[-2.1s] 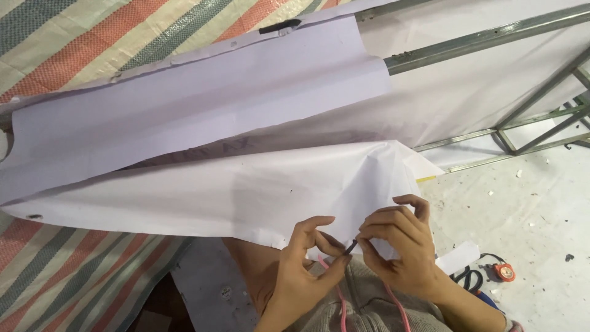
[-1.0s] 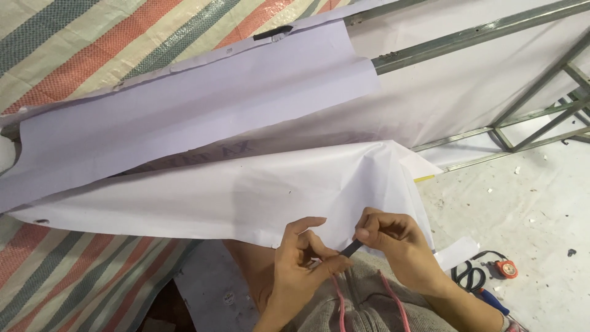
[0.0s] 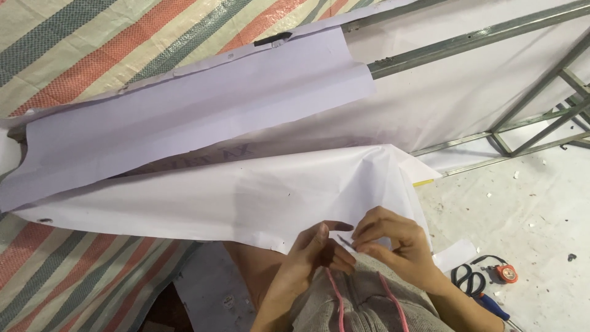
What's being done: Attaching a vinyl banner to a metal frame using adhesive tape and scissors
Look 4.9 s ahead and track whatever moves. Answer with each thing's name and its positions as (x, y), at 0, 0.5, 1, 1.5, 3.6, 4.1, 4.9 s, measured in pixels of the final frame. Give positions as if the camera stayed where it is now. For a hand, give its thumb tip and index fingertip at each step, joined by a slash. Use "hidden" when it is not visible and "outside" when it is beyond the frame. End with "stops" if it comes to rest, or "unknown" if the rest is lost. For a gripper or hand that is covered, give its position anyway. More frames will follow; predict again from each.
black tape strip: (346, 243) (325, 240) (326, 240) (337, 213) hidden hidden (373, 20)
left hand: (325, 225)/(351, 230) (312, 231)/(301, 211) (329, 243)/(318, 219) unknown
right hand: (358, 246)/(355, 247) (346, 264)/(340, 239) (334, 243)/(322, 228) (349, 205)/(355, 210) unknown

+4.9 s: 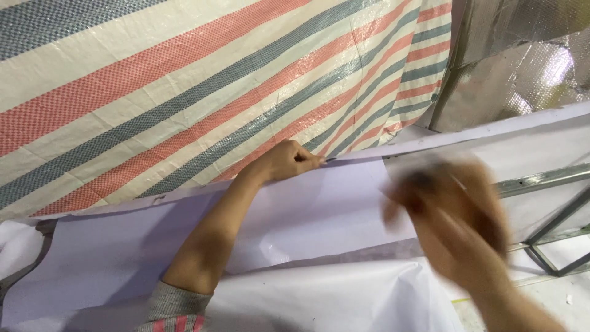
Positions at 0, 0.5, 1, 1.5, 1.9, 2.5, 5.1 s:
black tape strip: (419, 181) (356, 182) (319, 183) (313, 188) (313, 180) (311, 156) hidden
left hand: (320, 159)/(325, 164) (317, 171)/(316, 162) (315, 175)/(313, 158) (311, 174)/(309, 163) (311, 175)/(308, 161) (318, 164)/(317, 159) (392, 302)/(401, 296)
right hand: (438, 227)/(434, 184) (317, 159)/(316, 157) (316, 181)/(310, 175) (314, 182)/(310, 178) (313, 176)/(312, 165) (315, 155)/(313, 150) outside

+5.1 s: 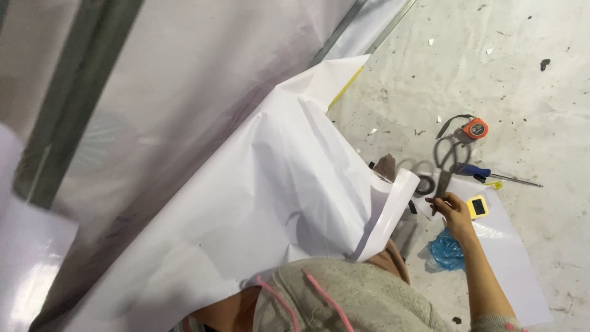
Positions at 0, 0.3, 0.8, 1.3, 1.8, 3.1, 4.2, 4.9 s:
black scissors: (447, 172) (473, 139) (243, 302) outside outside outside outside outside
black tape strip: hidden (196, 310) (201, 282) outside outside outside outside outside
left hand: (117, 323)/(114, 315) (211, 291)/(200, 278) (253, 320)/(204, 274) outside outside outside outside outside
right hand: (436, 196)/(436, 194) (447, 185)/(445, 181) (272, 254)/(256, 274) outside/(228, 328) outside outside outside outside

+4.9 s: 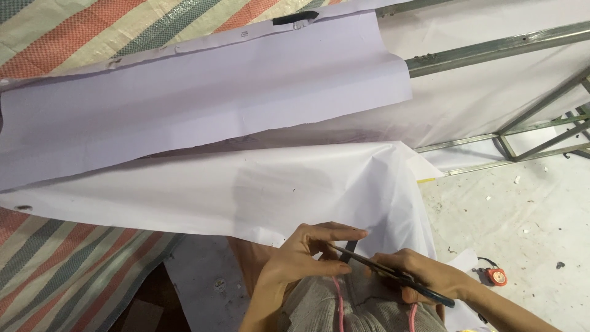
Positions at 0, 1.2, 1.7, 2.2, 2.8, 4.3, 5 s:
black scissors: (396, 274) (465, 223) (445, 267) (431, 296) (434, 305) hidden hidden
black tape strip: (348, 251) (340, 213) (342, 208) (352, 243) (362, 237) hidden (255, 5)
short black tape piece: hidden (334, 253) (336, 245) hidden hidden hidden (317, 59)
left hand: (351, 270)/(363, 235) (317, 243)/(336, 200) (312, 224)/(335, 193) (339, 238)/(350, 230) (349, 232)/(357, 221) (223, 215)/(241, 200) (289, 9)/(277, 21)
right hand: (407, 293)/(370, 283) (450, 231)/(469, 224) (430, 280)/(437, 291) (417, 295)/(435, 296) (419, 314)/(429, 318) unknown

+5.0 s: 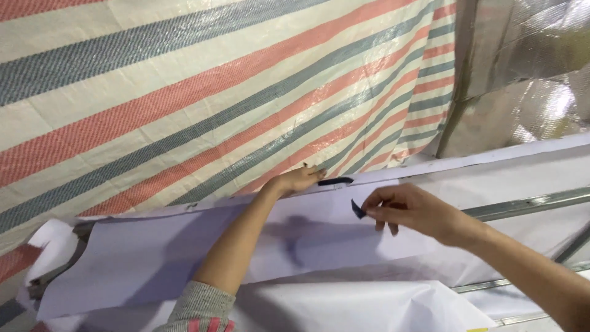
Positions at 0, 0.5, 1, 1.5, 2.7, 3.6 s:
black tape strip: (305, 166) (312, 159) (320, 152) (320, 156) hidden hidden
short black tape piece: (358, 209) (364, 162) (385, 172) (353, 169) (327, 178) (331, 166)
left hand: (331, 171)/(319, 174) (325, 186)/(326, 182) (315, 172)/(326, 172) (330, 188)/(326, 188) (326, 196)/(325, 181) (326, 190)/(322, 172)
right hand: (369, 213)/(363, 215) (368, 198)/(368, 164) (390, 203)/(392, 178) (356, 180)/(353, 167) (337, 182)/(336, 180) (332, 174)/(338, 174)

